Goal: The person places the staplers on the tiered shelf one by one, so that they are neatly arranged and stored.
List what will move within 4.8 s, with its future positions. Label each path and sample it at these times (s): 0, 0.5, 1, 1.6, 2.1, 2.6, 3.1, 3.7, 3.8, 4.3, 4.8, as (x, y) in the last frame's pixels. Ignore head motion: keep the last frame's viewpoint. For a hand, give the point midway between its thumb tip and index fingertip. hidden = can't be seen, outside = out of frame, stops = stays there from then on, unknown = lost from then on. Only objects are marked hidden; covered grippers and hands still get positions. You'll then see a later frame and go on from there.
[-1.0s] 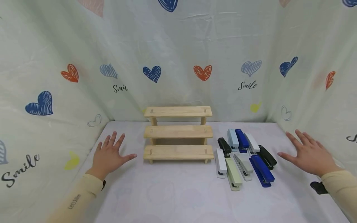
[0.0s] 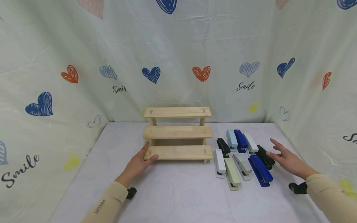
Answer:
black stapler: (265, 157) (265, 157) (264, 157) (264, 156) (264, 155) (268, 149) (250, 122) (192, 109) (186, 111) (169, 109) (166, 110)
right hand: (270, 148) (265, 155) (265, 157) (265, 157) (264, 156) (269, 149) (251, 121) (192, 108) (185, 108) (166, 106) (162, 107)

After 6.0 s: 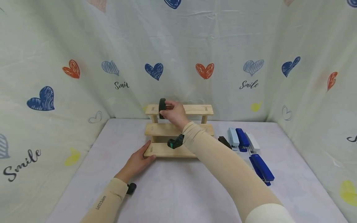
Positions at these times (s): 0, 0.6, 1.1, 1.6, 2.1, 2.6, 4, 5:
right hand: (160, 107) (166, 107) (223, 118) (263, 151) (260, 162) (261, 165) stops

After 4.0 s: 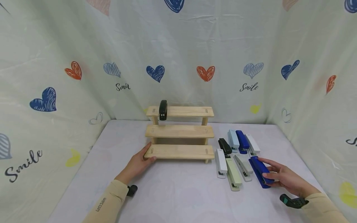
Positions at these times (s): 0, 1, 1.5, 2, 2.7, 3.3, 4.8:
dark blue stapler: (262, 171) (262, 171) (263, 172) (265, 172) (264, 151) (229, 119) (183, 109)
right hand: (260, 168) (261, 168) (262, 168) (265, 168) (265, 147) (228, 113) (180, 102)

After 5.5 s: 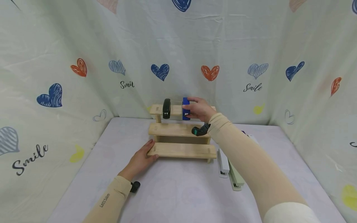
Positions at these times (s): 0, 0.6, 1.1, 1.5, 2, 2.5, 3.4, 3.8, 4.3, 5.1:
right hand: (183, 102) (183, 102) (189, 101) (213, 106) (249, 123) (261, 140) (256, 144) stops

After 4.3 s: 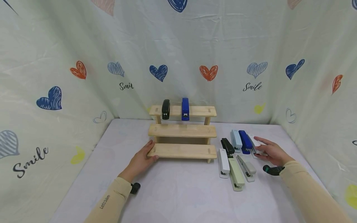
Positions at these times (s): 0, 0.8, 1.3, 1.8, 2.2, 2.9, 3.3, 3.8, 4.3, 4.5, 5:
white stapler: (254, 145) (255, 146) (259, 146) (261, 131) (244, 113) (208, 108) (205, 109) stops
right hand: (256, 143) (256, 144) (262, 143) (262, 128) (245, 110) (208, 104) (205, 104) stops

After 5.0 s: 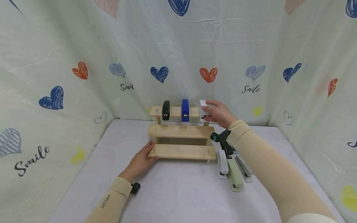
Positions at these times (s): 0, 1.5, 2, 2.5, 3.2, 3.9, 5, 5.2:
dark blue stapler: (244, 144) (244, 144) (243, 142) (243, 142) (243, 143) (250, 141) (219, 144) (206, 144)
right hand: (203, 104) (248, 135) (245, 140) (244, 141) (245, 141) (250, 139) (219, 141) (206, 142)

